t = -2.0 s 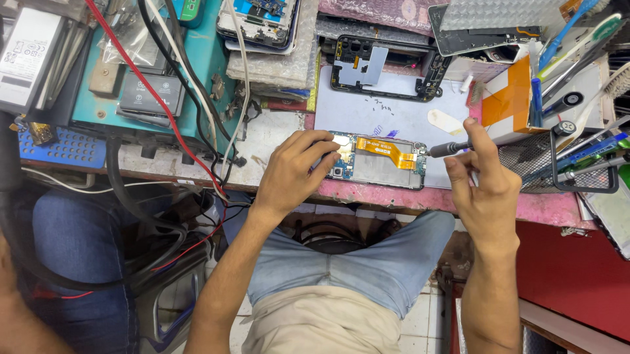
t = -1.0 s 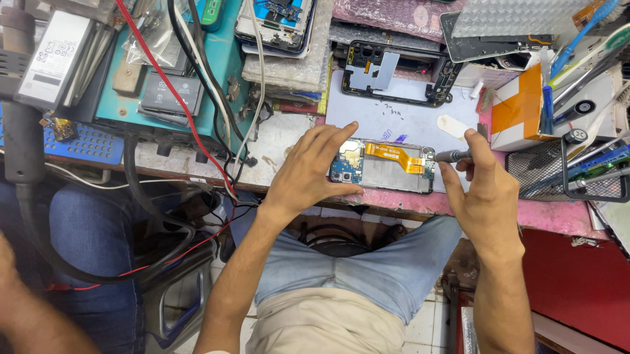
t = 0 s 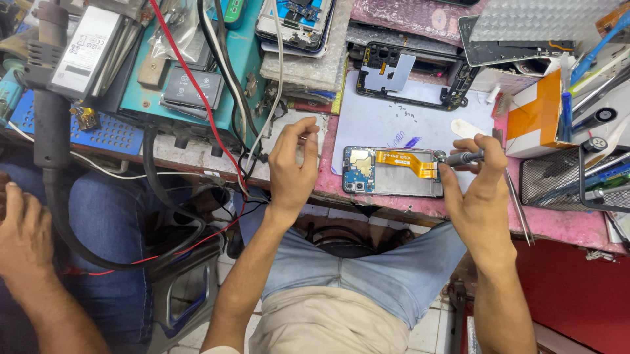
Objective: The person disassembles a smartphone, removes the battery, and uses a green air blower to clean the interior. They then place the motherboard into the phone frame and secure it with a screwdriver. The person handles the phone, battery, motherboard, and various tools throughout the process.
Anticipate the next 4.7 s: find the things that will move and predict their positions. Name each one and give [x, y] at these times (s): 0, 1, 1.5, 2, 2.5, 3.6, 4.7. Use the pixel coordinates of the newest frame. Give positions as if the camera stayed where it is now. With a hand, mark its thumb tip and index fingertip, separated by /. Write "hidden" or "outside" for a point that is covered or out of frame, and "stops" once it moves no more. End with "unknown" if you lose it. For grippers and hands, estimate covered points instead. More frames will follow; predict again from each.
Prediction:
grey precision screwdriver: [463, 158] [361, 105] [357, 111] [372, 141] [371, 141] [373, 146] [421, 159]
left hand: [317, 137]/[315, 122] [316, 134]/[311, 113] [312, 135]/[313, 120] [335, 148]/[332, 131] [335, 148]/[335, 135] [337, 151]/[337, 139] [356, 191]/[352, 156]
right hand: [444, 164]/[478, 137] [355, 112]/[372, 95] [352, 118]/[369, 103] [367, 144]/[388, 132] [366, 144]/[387, 133] [367, 149]/[387, 136] [405, 163]/[444, 146]

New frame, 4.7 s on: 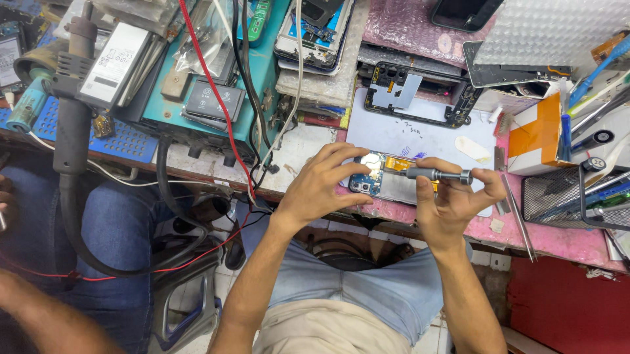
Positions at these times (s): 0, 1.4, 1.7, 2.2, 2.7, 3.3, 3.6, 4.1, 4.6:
grey precision screwdriver: [431, 174] [405, 180] [394, 182] [400, 181] [395, 182] [394, 184] [397, 194] [479, 189] [477, 193]
left hand: [367, 202]/[364, 169] [370, 205]/[369, 174] [370, 204]/[369, 173] [371, 204]/[369, 173] [370, 204]/[368, 173] [370, 204]/[368, 173] [370, 202]/[369, 166] [375, 203]/[373, 153] [375, 203]/[375, 156]
right hand: [416, 177]/[454, 163] [401, 186]/[426, 170] [400, 188]/[407, 169] [408, 190]/[418, 169] [398, 194]/[410, 173] [393, 190]/[408, 178] [391, 194]/[412, 190] [467, 193]/[488, 168] [605, 292]/[617, 284]

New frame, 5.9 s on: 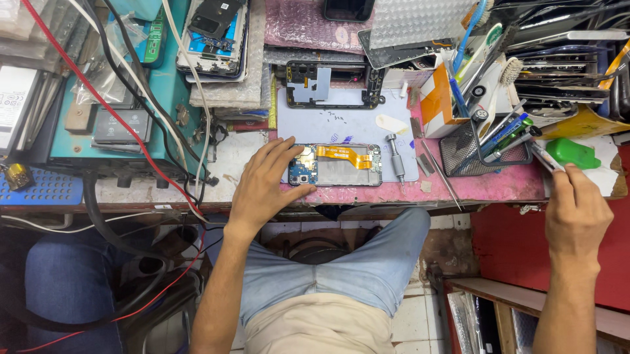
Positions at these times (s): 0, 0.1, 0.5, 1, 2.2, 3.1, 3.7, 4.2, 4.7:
white phone battery with blue sticker: [546, 158] [547, 156] [546, 154] [570, 153] [454, 227] [339, 178] [338, 170] [338, 170] [333, 167]
left hand: [311, 189]/[298, 147] [312, 190]/[298, 147] [311, 188]/[297, 147] [311, 190]/[297, 147] [319, 162]/[324, 143] [353, 144]/[358, 133] [352, 145]/[357, 135] [337, 151]/[343, 139] [305, 164]/[307, 146]
right hand: [558, 180]/[560, 172] [567, 176]/[563, 169] [561, 170]/[563, 168] [576, 173]/[568, 170] [460, 238]/[466, 222] [354, 199]/[347, 176] [360, 192]/[349, 168] [344, 200]/[341, 188] [335, 190]/[337, 170]

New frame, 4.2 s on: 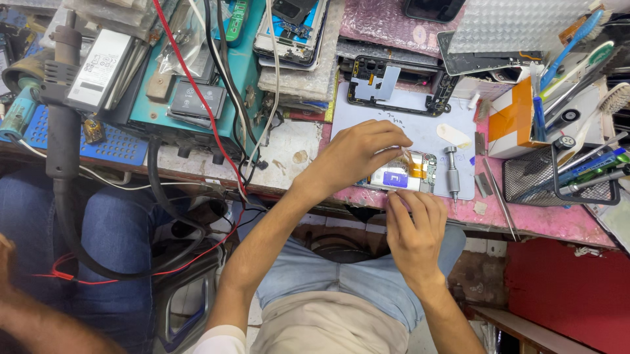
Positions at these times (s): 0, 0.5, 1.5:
white phone battery with blue sticker: [392, 174] [387, 171] [380, 169]
left hand: [397, 156]/[406, 144] [360, 163]/[366, 144] [356, 179]/[353, 156]
right hand: [391, 206]/[393, 193] [385, 194]/[392, 174] [352, 192]/[368, 156]

